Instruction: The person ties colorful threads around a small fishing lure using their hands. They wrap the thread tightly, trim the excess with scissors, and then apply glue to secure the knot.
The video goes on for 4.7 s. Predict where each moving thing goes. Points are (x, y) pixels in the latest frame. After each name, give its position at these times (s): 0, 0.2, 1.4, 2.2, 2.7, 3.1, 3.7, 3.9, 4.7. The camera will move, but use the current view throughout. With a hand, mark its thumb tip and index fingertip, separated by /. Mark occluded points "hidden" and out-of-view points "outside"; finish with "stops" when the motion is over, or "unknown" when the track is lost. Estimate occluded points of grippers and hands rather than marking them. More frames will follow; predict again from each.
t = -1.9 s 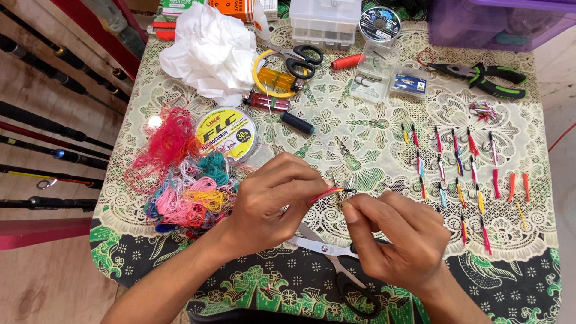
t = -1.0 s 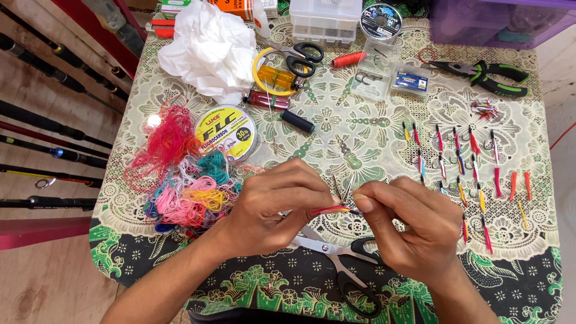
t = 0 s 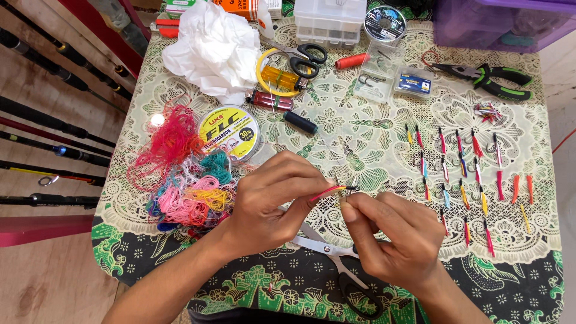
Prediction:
pink and yellow fishing lure: (337, 189) (338, 194) (337, 191) (341, 204) (340, 211) (339, 200) (337, 188) (340, 194) (341, 209)
left hand: (319, 187)/(332, 186) (323, 190)/(335, 190) (329, 195)/(333, 190) (330, 200)/(340, 198) (329, 206)/(340, 206) (326, 197)/(335, 197) (321, 187)/(332, 186) (324, 192)/(337, 189) (327, 203)/(338, 203)
right hand: (349, 202)/(349, 205) (359, 202)/(359, 206) (349, 198)/(353, 190) (367, 194)/(365, 200) (361, 194)/(362, 195) (354, 197)/(352, 192) (352, 203)/(352, 206) (362, 200)/(366, 205) (357, 197)/(355, 197)

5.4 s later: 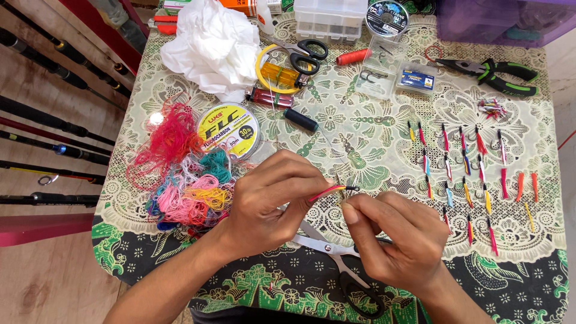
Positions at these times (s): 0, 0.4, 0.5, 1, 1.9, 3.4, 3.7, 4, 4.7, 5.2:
pink and yellow fishing lure: (337, 188) (340, 200) (341, 207) (341, 211) (338, 189) (336, 190) (334, 186) (337, 186) (339, 206) (339, 211)
left hand: (319, 184)/(332, 186) (327, 195)/(338, 195) (324, 200)/(340, 203) (330, 207)/(340, 206) (318, 185)/(333, 186) (329, 194)/(334, 189) (327, 190)/(330, 187) (323, 186)/(332, 185) (322, 196)/(336, 201) (322, 201)/(336, 207)
right hand: (348, 204)/(350, 207) (365, 199)/(368, 205) (367, 196)/(368, 202) (361, 194)/(359, 199) (349, 204)/(351, 210) (348, 204)/(350, 202) (352, 201)/(352, 206) (350, 203)/(353, 204) (365, 195)/(365, 198) (365, 194)/(365, 195)

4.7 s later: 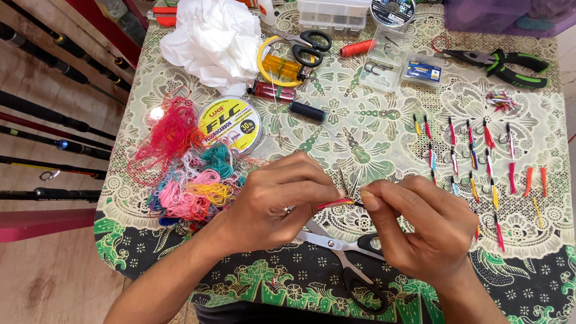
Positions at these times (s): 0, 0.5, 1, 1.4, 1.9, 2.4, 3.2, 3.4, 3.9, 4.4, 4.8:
pink and yellow fishing lure: (342, 202) (342, 207) (339, 193) (338, 183) (339, 183) (342, 186) (345, 207) (345, 207) (340, 190) (342, 187) (341, 195)
left hand: (325, 192)/(339, 197) (325, 197)/(339, 203) (329, 195)/(335, 191) (319, 180)/(333, 181) (329, 184)/(335, 184) (325, 183)/(338, 184) (326, 196)/(342, 203) (327, 200)/(342, 203) (329, 192)/(335, 188) (325, 187)/(334, 184) (319, 189)/(338, 190)
right hand: (370, 190)/(369, 193) (370, 190)/(369, 191) (355, 197)/(358, 191) (352, 200)/(351, 200) (355, 200)/(356, 203) (361, 198)/(365, 202) (369, 192)/(369, 192) (367, 191)/(367, 194) (354, 197)/(360, 194) (363, 202)/(361, 202) (368, 197)/(367, 203)

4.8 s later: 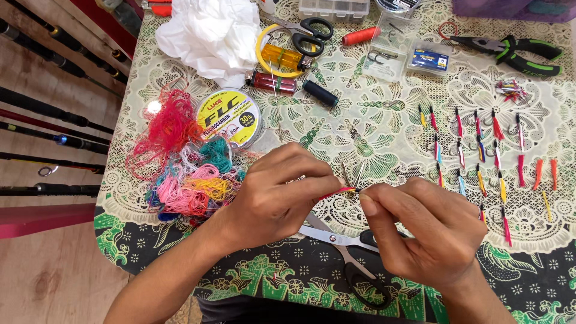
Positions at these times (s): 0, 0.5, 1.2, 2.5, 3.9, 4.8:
pink and yellow fishing lure: (343, 190) (348, 194) (337, 175) (351, 204) (347, 187) (349, 206)
left hand: (319, 184)/(339, 184) (323, 190)/(334, 184) (337, 185)/(336, 178) (337, 201)/(352, 199) (331, 184)/(346, 184) (338, 199)/(349, 202)
right hand: (371, 192)/(370, 198) (356, 200)/(363, 201) (356, 195)/(356, 193) (381, 186)/(380, 187) (369, 197)/(371, 200) (377, 191)/(373, 194)

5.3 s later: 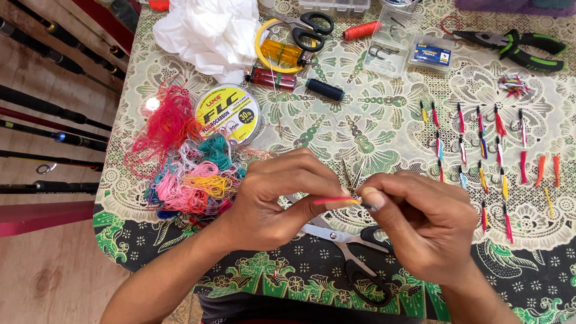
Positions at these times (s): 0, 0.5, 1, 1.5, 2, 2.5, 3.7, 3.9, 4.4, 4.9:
pink and yellow fishing lure: (347, 200) (345, 182) (347, 190) (348, 204) (344, 180) (351, 198) (346, 185) (346, 188) (351, 177) (359, 172)
left hand: (339, 204)/(344, 196) (332, 183)/(340, 180) (334, 186)/(345, 188) (335, 194)/(348, 199) (339, 187)/(342, 179) (339, 194)/(350, 196) (337, 189)/(338, 183) (326, 184)/(342, 183) (335, 175)/(334, 189) (345, 182)/(338, 159)
right hand: (367, 193)/(362, 195) (353, 197)/(356, 198) (376, 193)/(373, 199) (380, 188)/(378, 191) (362, 199)/(362, 202) (380, 191)/(383, 196) (385, 189)/(365, 175) (372, 181)/(365, 180) (375, 170)/(376, 170) (382, 161)/(378, 161)

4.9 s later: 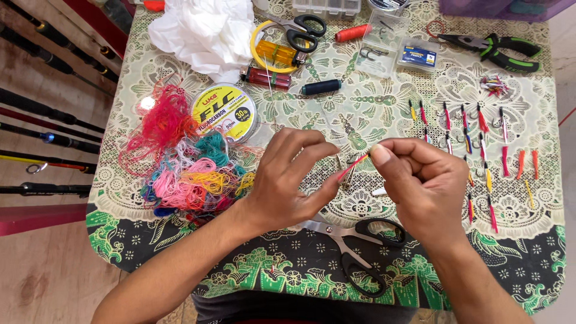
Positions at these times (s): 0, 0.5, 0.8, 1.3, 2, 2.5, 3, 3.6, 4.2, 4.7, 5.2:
pink and yellow fishing lure: (355, 163) (358, 168) (350, 173) (350, 172) (340, 163) (346, 164) (343, 166) (342, 164) (355, 182) (357, 188) (345, 178)
left hand: (342, 172)/(335, 150) (351, 176)/(342, 146) (349, 176)/(336, 174) (352, 178)/(345, 160) (338, 166)/(339, 157) (343, 169)/(347, 159) (337, 169)/(345, 162) (334, 168)/(343, 158) (329, 177)/(352, 176) (329, 181)/(352, 182) (330, 173)/(345, 171)
right hand: (376, 152)/(372, 153) (376, 161)/(371, 157) (368, 165)/(364, 165) (368, 167)/(363, 166) (357, 155)/(354, 154) (363, 160)/(359, 157) (364, 165)/(357, 169) (353, 179)/(354, 177) (373, 177)/(375, 176) (370, 170)/(370, 173) (358, 179)/(363, 176)

